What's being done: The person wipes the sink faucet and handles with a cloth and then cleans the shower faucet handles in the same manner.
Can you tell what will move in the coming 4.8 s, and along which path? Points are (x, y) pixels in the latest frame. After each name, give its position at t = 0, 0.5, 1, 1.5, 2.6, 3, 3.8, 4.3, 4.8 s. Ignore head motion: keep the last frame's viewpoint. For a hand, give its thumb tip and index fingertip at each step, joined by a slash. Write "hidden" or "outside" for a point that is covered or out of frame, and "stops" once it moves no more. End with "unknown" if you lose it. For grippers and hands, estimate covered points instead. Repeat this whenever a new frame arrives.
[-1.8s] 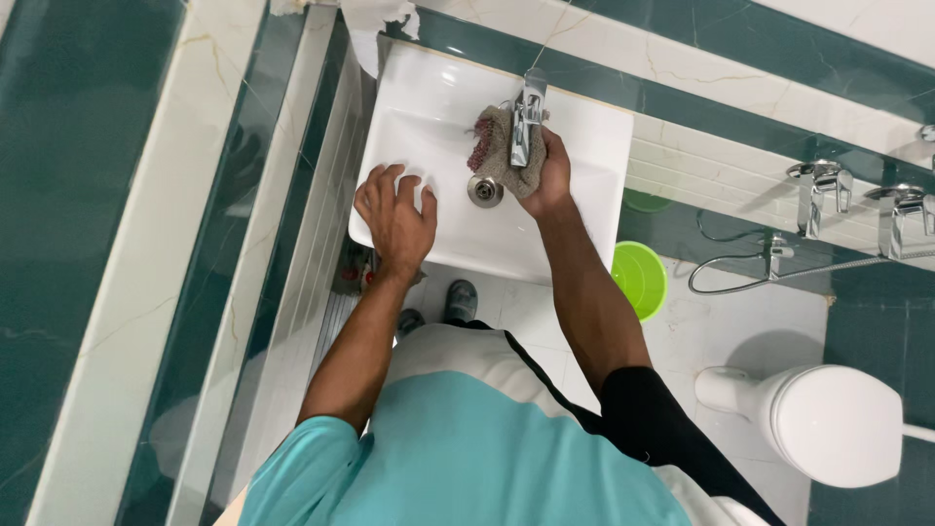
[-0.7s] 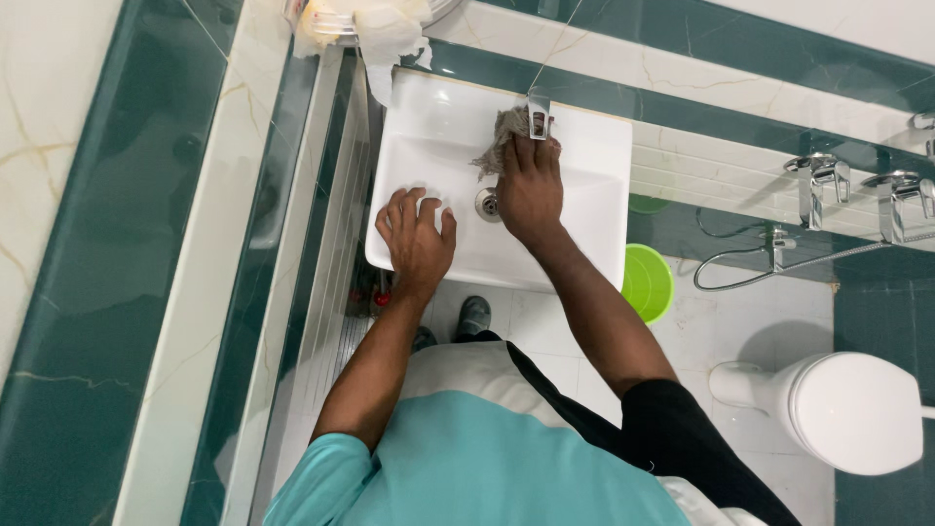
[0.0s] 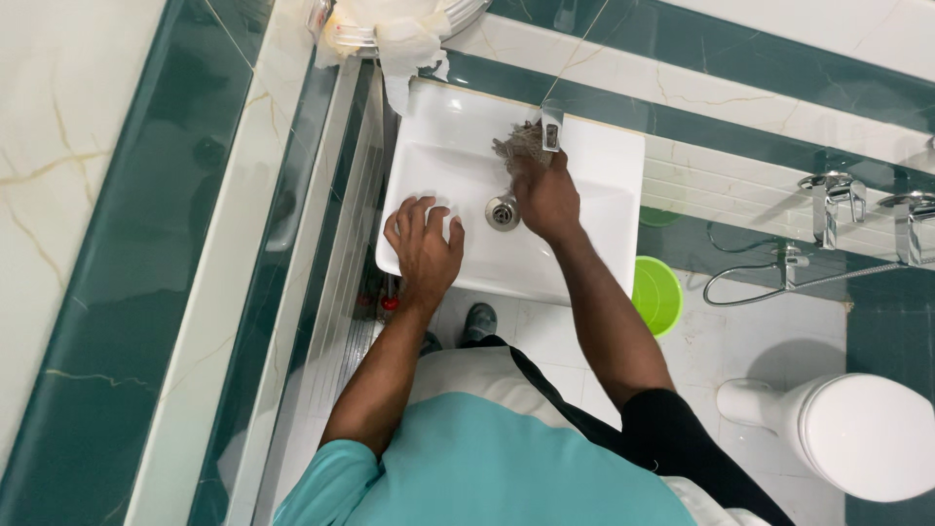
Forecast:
grey-brown woven cloth: (523, 149) (525, 151) (514, 167) (513, 173) (513, 218) (507, 239) (562, 222) (506, 242) (505, 257)
left hand: (455, 223)/(445, 214) (452, 222)/(441, 210) (453, 220)/(441, 210) (453, 220)/(439, 212) (451, 218)/(441, 214) (459, 218)/(443, 201) (478, 245)/(452, 223) (479, 232)/(485, 224) (480, 248)/(489, 217)
right hand: (522, 181)/(520, 159) (520, 193)/(516, 162) (521, 197)/(537, 152) (516, 160)/(511, 152) (537, 156)/(519, 165) (557, 195)/(525, 193) (674, 218)/(654, 172) (506, 276)/(506, 241) (570, 236)/(551, 216)

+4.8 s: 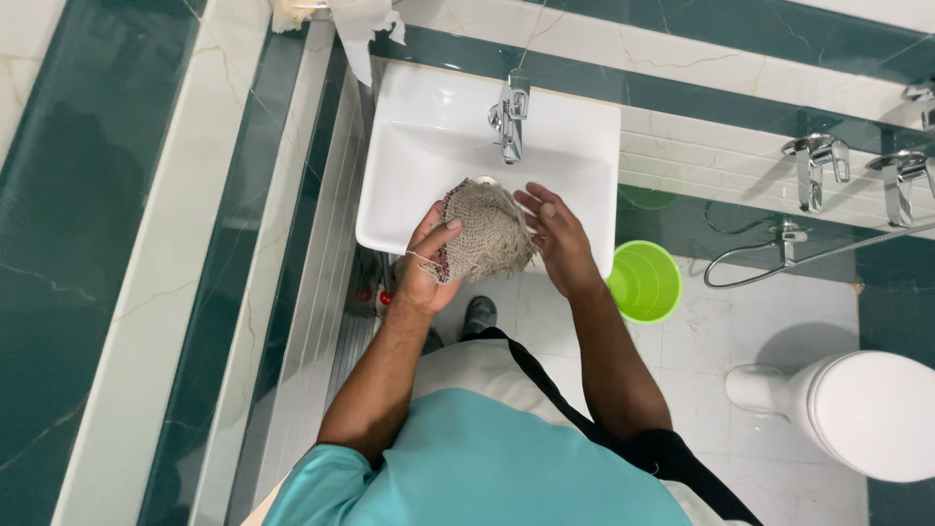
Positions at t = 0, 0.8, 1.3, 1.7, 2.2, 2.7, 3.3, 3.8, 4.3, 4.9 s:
grey-brown woven cloth: (484, 232) (536, 205) (498, 210) (481, 261) (469, 258) (522, 224) (533, 202) (475, 240) (455, 194) (427, 145)
left hand: (457, 226)/(465, 195) (482, 265)/(490, 273) (489, 232)/(495, 213) (458, 236)/(465, 225) (435, 238)/(447, 231) (471, 257)/(475, 237) (457, 246)/(454, 229) (461, 234)/(482, 233) (432, 178)/(428, 162) (375, 123)/(354, 101)
right hand: (546, 206)/(529, 188) (564, 192)/(576, 167) (519, 222)/(526, 198) (533, 249)/(499, 238) (522, 224)/(470, 232) (592, 171)/(593, 159) (605, 154)/(602, 143) (473, 270)/(486, 211) (496, 173)/(483, 162) (468, 145)/(491, 114)

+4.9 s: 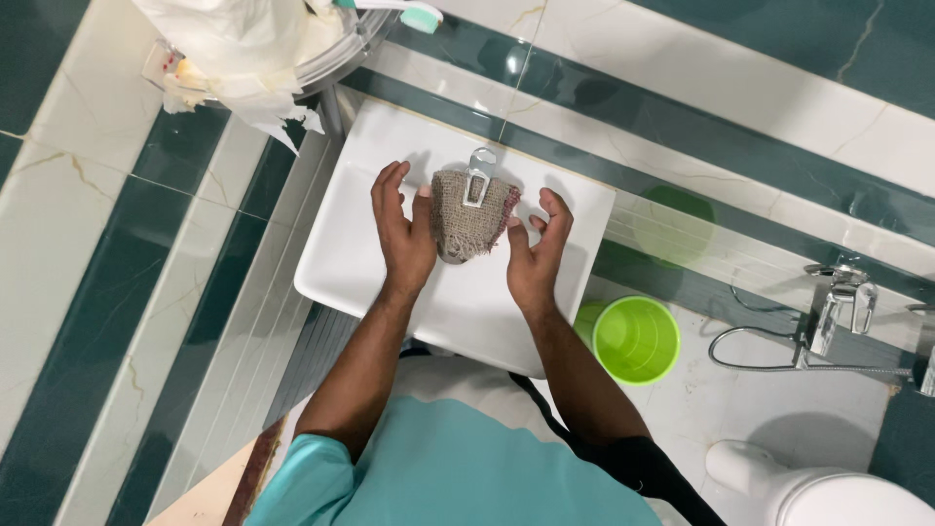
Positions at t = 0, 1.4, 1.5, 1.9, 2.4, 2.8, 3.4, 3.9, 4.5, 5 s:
grey-brown woven cloth: (472, 213) (486, 221) (484, 227) (490, 222) (475, 219) (482, 218) (483, 234) (486, 235) (492, 245) (490, 242)
left hand: (422, 191)/(406, 165) (478, 238)/(479, 198) (469, 225)/(488, 192) (485, 192)/(494, 199) (467, 186)/(475, 196) (482, 231)/(481, 196) (485, 227)/(483, 191) (486, 230)/(485, 199) (488, 248)/(485, 212) (492, 269)/(492, 209)
right hand: (514, 220)/(544, 193) (476, 199)/(486, 200) (480, 195)/(481, 199) (504, 197)/(491, 195) (472, 207)/(490, 185) (489, 195)/(478, 199) (487, 194)/(472, 198) (491, 193)/(484, 194) (492, 206)/(487, 208) (487, 202)/(487, 205)

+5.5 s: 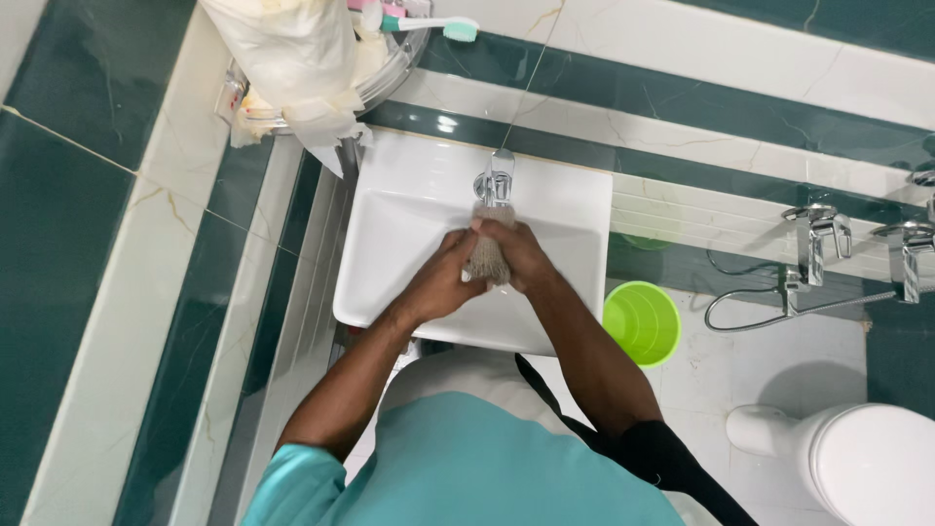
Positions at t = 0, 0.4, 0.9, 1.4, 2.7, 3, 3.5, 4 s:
grey-brown woven cloth: (488, 254) (510, 249) (509, 153) (509, 145) (516, 106) (510, 110) (519, 126) (516, 111)
left hand: (492, 284)/(484, 223) (492, 254)/(484, 199) (497, 138)/(482, 111) (487, 120)/(486, 112) (498, 122)/(500, 94) (498, 91)/(504, 95) (512, 91)/(505, 107) (509, 71)/(498, 92)
right hand: (480, 224)/(475, 222) (525, 217)/(500, 223) (525, 123)/(553, 103) (500, 111)/(516, 118) (508, 89)/(553, 54) (518, 58)/(510, 69) (532, 92)/(526, 110) (531, 149)/(536, 90)

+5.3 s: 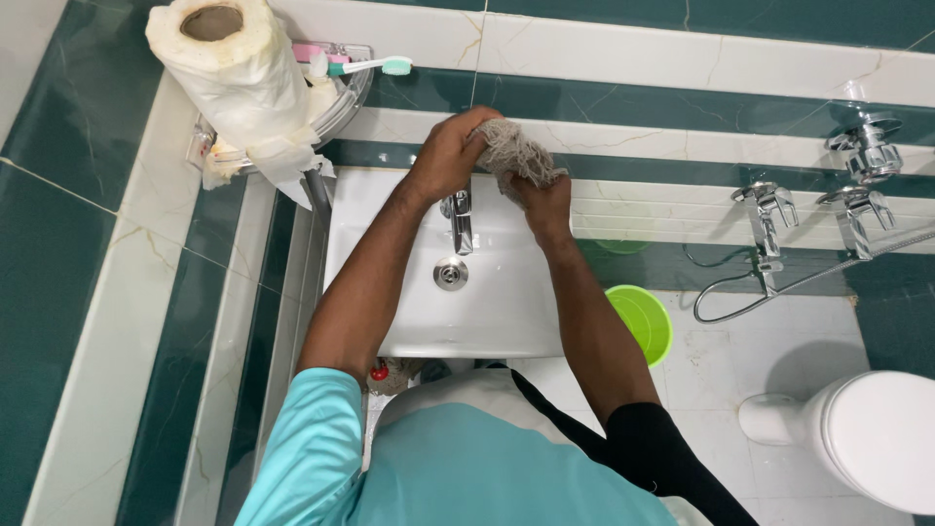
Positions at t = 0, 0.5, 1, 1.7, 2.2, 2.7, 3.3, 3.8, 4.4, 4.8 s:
grey-brown woven cloth: (516, 153) (435, 195) (452, 193) (443, 189) (446, 184) (456, 193) (447, 181) (453, 199) (437, 192) (448, 210)
left hand: (484, 132)/(501, 127) (419, 209)/(422, 198) (432, 198)/(447, 188) (420, 198)/(428, 187) (426, 220)/(434, 203) (438, 212)/(440, 184) (430, 210)/(440, 197) (441, 197)/(449, 193) (438, 222)/(440, 224) (438, 209)/(448, 204)
right hand: (508, 175)/(511, 160) (452, 199)/(443, 178) (475, 228)/(463, 209) (469, 220)/(456, 209) (463, 191)/(450, 183) (478, 225)/(468, 205) (467, 190)/(452, 173) (464, 232)/(457, 213) (454, 180)/(439, 183) (471, 237)/(459, 229)

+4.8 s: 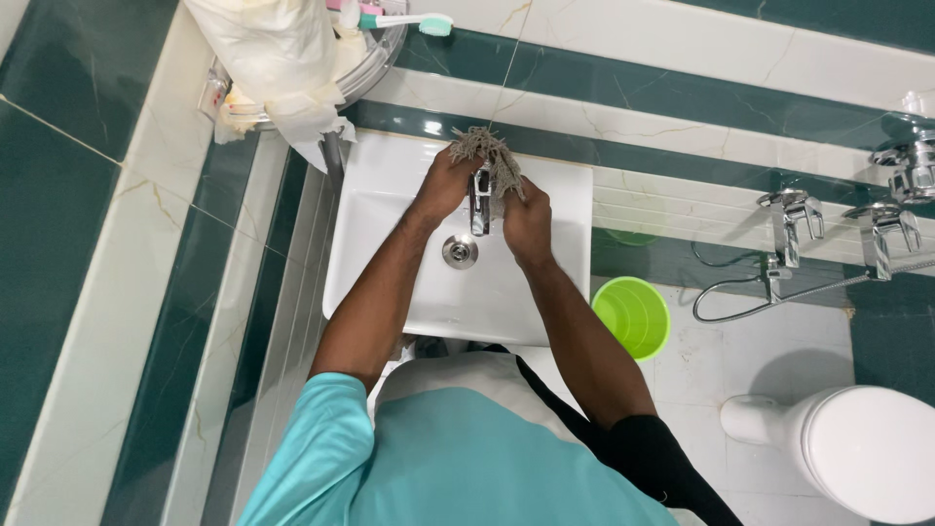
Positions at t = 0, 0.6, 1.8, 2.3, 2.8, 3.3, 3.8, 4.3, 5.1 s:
grey-brown woven cloth: (489, 156) (508, 187) (513, 221) (514, 185) (517, 201) (508, 228) (496, 298) (505, 249) (516, 280)
left hand: (479, 153)/(490, 150) (514, 141)/(521, 153) (500, 216)/(507, 196) (491, 212)/(489, 160) (519, 204)/(518, 171) (501, 227)/(489, 189) (504, 306)/(495, 279) (452, 274)/(435, 251) (467, 337)/(424, 284)
right hand: (509, 190)/(497, 179) (513, 196)/(497, 188) (508, 240)/(521, 215) (525, 186)/(523, 157) (518, 220)/(525, 177) (519, 247)/(521, 205) (489, 343)/(506, 281) (517, 260)/(509, 246) (520, 285)/(526, 282)

